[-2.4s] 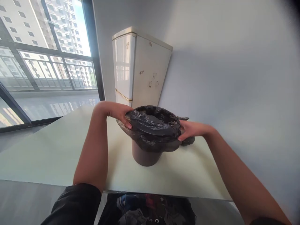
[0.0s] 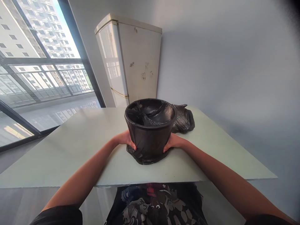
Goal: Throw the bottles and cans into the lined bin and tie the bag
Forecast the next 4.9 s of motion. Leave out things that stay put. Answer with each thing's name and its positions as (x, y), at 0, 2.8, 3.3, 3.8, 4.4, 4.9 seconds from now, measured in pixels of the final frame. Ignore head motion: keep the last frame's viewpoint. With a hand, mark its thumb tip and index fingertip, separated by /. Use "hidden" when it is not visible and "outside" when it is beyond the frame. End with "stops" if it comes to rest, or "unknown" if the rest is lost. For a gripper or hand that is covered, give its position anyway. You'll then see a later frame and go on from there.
small mauve plastic bin: (150, 133) hidden (147, 131) (144, 117) (149, 106) (163, 100)
black bin liner: (150, 129) hidden (148, 124) (142, 110) (148, 99) (162, 93)

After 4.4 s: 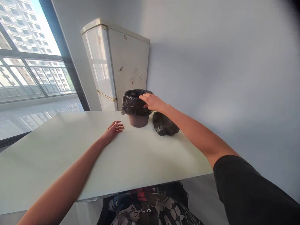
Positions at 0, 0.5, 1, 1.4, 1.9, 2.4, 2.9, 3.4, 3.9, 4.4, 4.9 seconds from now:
small mauve plastic bin: (138, 110) (151, 105) (163, 109) (165, 107) stops
black bin liner: (137, 103) (150, 98) (163, 103) (166, 102) stops
translucent black plastic bag: (165, 124) (165, 124) (165, 124) (165, 124) (150, 147) (140, 138) (143, 146) (148, 145) (140, 142) (137, 142) (140, 145)
left hand: (117, 121)/(121, 122) (120, 123)/(123, 125) (122, 125)/(124, 127) (124, 126)/(125, 127) (131, 130)/(134, 129) (130, 129)/(132, 124) (128, 128)/(130, 129) (137, 136)/(139, 133) (113, 124)/(117, 122) (110, 124)/(111, 123) (112, 122)/(114, 120)
right hand: (145, 105)/(139, 100) (156, 102)/(154, 98) (169, 107)/(166, 100) (181, 109)/(183, 112) (155, 136)/(157, 136) (147, 127)/(147, 125) (141, 135)/(137, 130) (149, 128)/(146, 129) (148, 133)/(150, 133) (162, 138)/(156, 137) (158, 139)/(157, 142)

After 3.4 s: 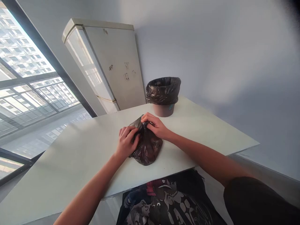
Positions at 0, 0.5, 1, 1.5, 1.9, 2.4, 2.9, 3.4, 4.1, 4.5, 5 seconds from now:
translucent black plastic bag: (146, 142) (139, 140) (137, 140) (141, 141) (141, 141) (141, 142) (140, 143) (144, 146) (139, 143) stops
clear bottle with teal cap: hidden hidden hidden (142, 128) (142, 128) (139, 130) (143, 125) (140, 124) (87, 112) (83, 123) (86, 121)
left hand: (137, 134)/(138, 130) (112, 126)/(116, 124) (112, 127)/(112, 126) (111, 125)/(113, 123) (127, 126)/(129, 124) (123, 132)/(128, 125) (127, 134)/(127, 139) (134, 132)/(131, 123) (101, 121)/(96, 122) (96, 128)/(88, 130) (92, 127)/(81, 126)
right hand: (146, 124)/(144, 125) (147, 129)/(150, 128) (161, 131)/(156, 131) (160, 133)/(160, 135) (158, 125)/(148, 120) (154, 137)/(148, 129) (151, 119)/(153, 116) (153, 119)/(151, 111) (153, 138)/(150, 141) (151, 126)/(148, 124) (156, 126)/(152, 119)

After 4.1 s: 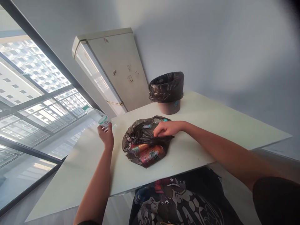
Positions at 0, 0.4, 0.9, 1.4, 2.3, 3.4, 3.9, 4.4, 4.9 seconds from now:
clear bottle with teal cap: (97, 117) (96, 126) stops
clear bottle with teal cap: (158, 122) (157, 123) (156, 125) (162, 120) (130, 130) (95, 136) (91, 138) stops
left hand: (110, 123)/(106, 125) (107, 130)/(101, 133) (104, 129)/(94, 130) (128, 128)/(129, 121) (122, 143)/(133, 132) (103, 125)/(90, 126) (96, 128)/(83, 129) (95, 127)/(79, 130) (132, 130)/(133, 132)
right hand: (158, 137)/(156, 140) (157, 125)/(154, 123) (162, 124)/(158, 118) (166, 100)/(166, 104) (152, 120)/(150, 116) (156, 135)/(155, 136) (156, 136)/(156, 137) (157, 136)/(160, 137) (154, 143)/(159, 141)

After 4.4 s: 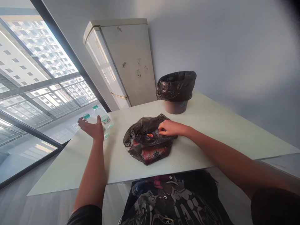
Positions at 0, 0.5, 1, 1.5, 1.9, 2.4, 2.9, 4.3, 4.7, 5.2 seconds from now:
translucent black plastic bag: (149, 139) (152, 140) (152, 145) (154, 143) (158, 147) (157, 146) stops
orange soda can: (148, 136) (148, 136) (147, 141) (142, 133) (143, 135) (124, 117) (118, 120) stops
orange soda can: (154, 153) (154, 153) (154, 153) (154, 153) hidden hidden hidden (154, 135) (151, 134) (137, 127)
left hand: (99, 117)/(83, 117) (136, 124)/(136, 126) (147, 149)/(155, 137) (143, 141)/(137, 131) (138, 137)/(138, 132) (120, 115)/(115, 113) (120, 121)/(116, 114) (147, 139)/(154, 133) (145, 139)/(154, 129) (137, 128)/(136, 115)
right hand: (160, 133)/(162, 135) (157, 139)/(161, 139) (167, 153)/(163, 145) (167, 154)/(166, 147) (178, 153)/(165, 154) (170, 152)/(168, 151) (170, 153)/(170, 150) (156, 132)/(155, 133) (153, 127)/(152, 128) (153, 130)/(153, 130)

